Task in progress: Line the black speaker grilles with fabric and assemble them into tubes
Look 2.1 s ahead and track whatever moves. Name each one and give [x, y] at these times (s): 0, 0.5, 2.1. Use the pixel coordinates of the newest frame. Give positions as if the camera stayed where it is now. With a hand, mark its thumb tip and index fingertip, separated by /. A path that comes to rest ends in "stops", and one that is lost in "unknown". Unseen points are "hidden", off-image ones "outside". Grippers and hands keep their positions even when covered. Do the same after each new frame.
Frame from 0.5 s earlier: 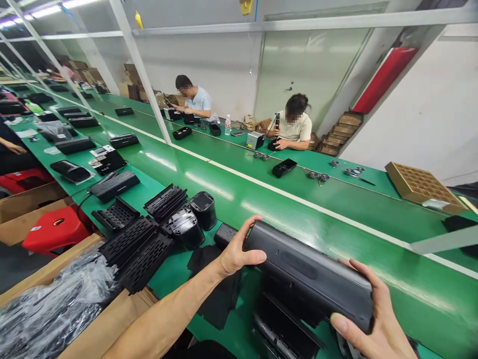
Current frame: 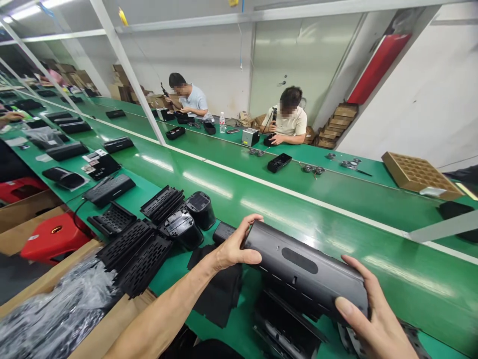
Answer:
left hand: [262, 259]/[262, 219] [264, 235]/[265, 222] [274, 232]/[272, 224]

